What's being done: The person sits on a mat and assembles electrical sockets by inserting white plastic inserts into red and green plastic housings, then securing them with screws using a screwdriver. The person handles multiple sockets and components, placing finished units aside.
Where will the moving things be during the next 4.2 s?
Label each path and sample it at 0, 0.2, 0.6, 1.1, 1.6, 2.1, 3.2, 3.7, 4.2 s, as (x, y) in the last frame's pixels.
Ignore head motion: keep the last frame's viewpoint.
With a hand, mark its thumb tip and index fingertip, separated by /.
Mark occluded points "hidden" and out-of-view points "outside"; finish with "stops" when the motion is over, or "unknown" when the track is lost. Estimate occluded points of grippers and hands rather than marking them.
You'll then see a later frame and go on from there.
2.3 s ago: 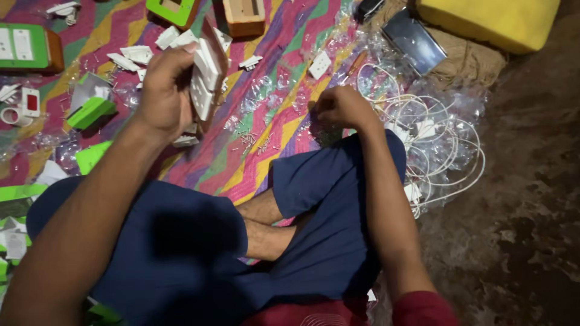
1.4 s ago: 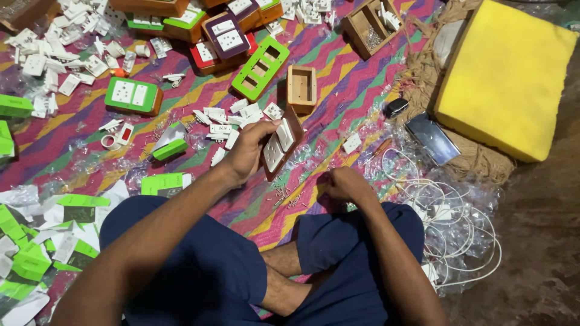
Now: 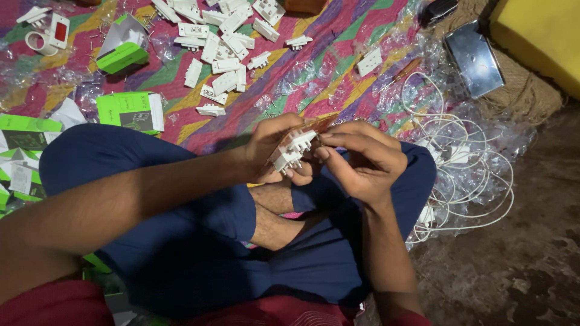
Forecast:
red faceplate with white switch and socket: (297, 147) (307, 145) (329, 132) (338, 108) (334, 71) (315, 40) (302, 19) (307, 10) (312, 5)
left hand: (303, 122)/(317, 144) (313, 121)/(328, 146) (333, 112)/(345, 135) (339, 88)/(352, 109) (336, 51)/(336, 59) (320, 23)/(320, 37) outside/(308, 10) outside/(317, 10) outside/(317, 1)
right hand: (323, 147)/(328, 135) (333, 143)/(338, 133) (347, 126)/(358, 116) (361, 113)/(367, 93) (350, 74)/(354, 53) (329, 45)/(336, 32) (313, 19)/(315, 5) (320, 10)/(326, 4) (327, 6)/outside

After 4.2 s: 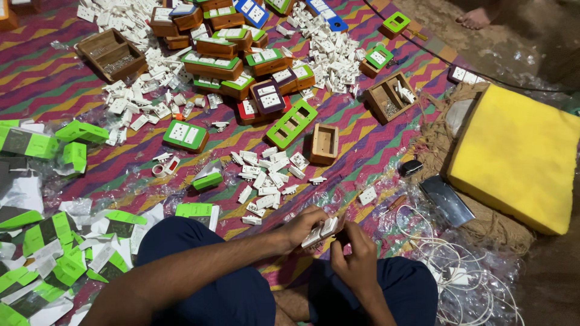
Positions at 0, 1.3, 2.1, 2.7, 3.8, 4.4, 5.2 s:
red faceplate with white switch and socket: (324, 232) (331, 213) (320, 199) (315, 202) (317, 219) (329, 210) (325, 211)
left hand: (325, 215)/(328, 222) (337, 224)/(342, 210) (322, 202)/(323, 192) (320, 192)/(326, 192) (324, 205)/(326, 215) (336, 214)/(335, 210) (335, 214)/(319, 192)
right hand: (338, 238)/(340, 226) (351, 227)/(351, 219) (322, 250)/(323, 243) (325, 244)/(325, 236) (334, 226)/(336, 220) (337, 219)/(343, 210) (338, 217)/(338, 212)

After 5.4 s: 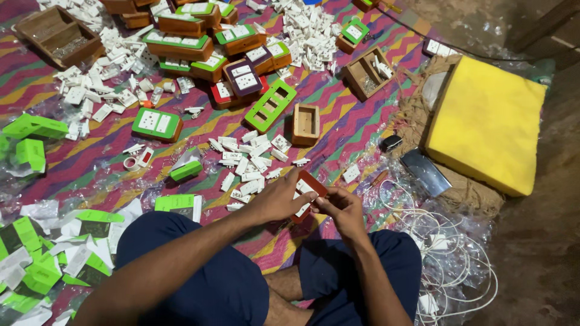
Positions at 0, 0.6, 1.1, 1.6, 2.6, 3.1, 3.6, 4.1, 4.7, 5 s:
red faceplate with white switch and socket: (305, 195) (307, 187) (302, 173) (306, 174) (304, 166) (305, 171) (324, 196) (336, 214) (339, 220) (340, 224)
left hand: (315, 195)/(302, 171) (310, 174)/(306, 196) (305, 160)/(303, 181) (308, 161)/(305, 185) (309, 147)/(306, 173) (309, 151)/(308, 174) (324, 182)/(337, 203) (336, 195)/(342, 213) (339, 203)/(344, 217) (339, 207)/(342, 221)
right hand: (320, 199)/(317, 193) (340, 231)/(343, 218) (353, 226)/(360, 217) (351, 222)/(359, 217) (343, 209)/(351, 205) (346, 199)/(345, 195) (354, 205)/(354, 200) (346, 214)/(351, 206) (348, 218)/(353, 212) (353, 219)/(356, 213)

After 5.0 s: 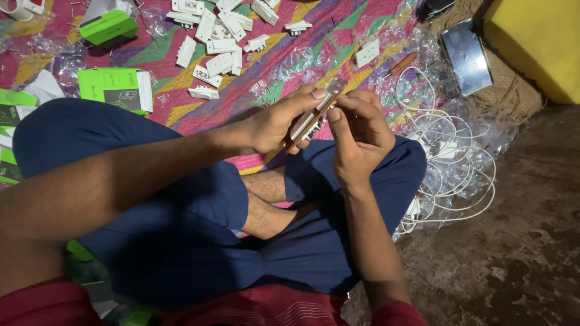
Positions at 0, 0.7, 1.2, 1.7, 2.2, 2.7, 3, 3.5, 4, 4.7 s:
red faceplate with white switch and socket: (314, 115) (316, 113) (318, 110) (317, 105) (303, 92) (298, 69) (295, 65) (298, 66) (301, 87) (305, 90)
left hand: (316, 89)/(320, 110) (316, 88)/(315, 116) (320, 87)/(322, 119) (321, 81)/(314, 120) (307, 69)/(310, 103) (302, 44)/(291, 85) (298, 40)/(295, 76) (299, 42)/(294, 81) (312, 87)/(295, 79) (297, 113)/(303, 55)
right hand: (333, 112)/(339, 103) (327, 108)/(334, 104) (328, 105)/(336, 99) (332, 109)/(339, 92) (309, 106)/(328, 64) (303, 96)/(325, 53) (294, 98)/(311, 53) (295, 95)/(306, 57) (326, 86)/(330, 67) (309, 96)/(327, 76)

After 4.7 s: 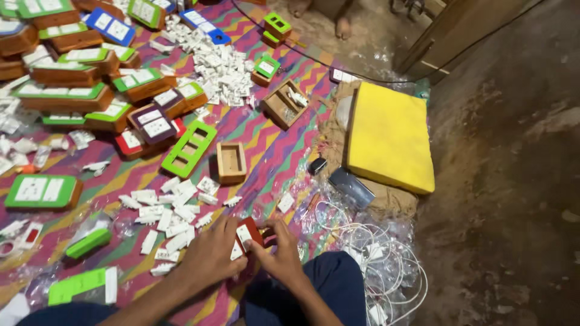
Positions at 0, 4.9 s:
left hand: (245, 259)/(237, 218) (234, 205)/(225, 206)
right hand: (250, 243)/(259, 225) (273, 228)/(276, 222)

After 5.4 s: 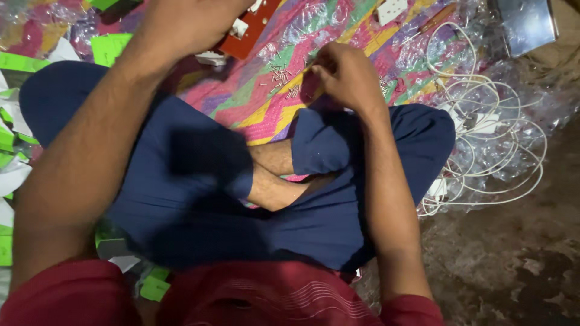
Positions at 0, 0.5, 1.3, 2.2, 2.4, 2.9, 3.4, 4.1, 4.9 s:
red faceplate with cutouts: hidden (240, 24) (281, 46) (284, 43) (277, 37) (263, 40) (278, 39) (283, 53) (289, 26)
white socket insert: (391, 9) (401, 11) (289, 22) (287, 27) (283, 25) (269, 28) (276, 32) (288, 36) (289, 12)
right hand: (316, 69)/(321, 60) (409, 21)/(408, 1) (318, 18)/(324, 9) (310, 19)/(319, 23) (308, 22)/(309, 33) (295, 72)/(301, 64) (316, 25)/(320, 27) (299, 36)/(298, 33) (299, 20)/(300, 16)

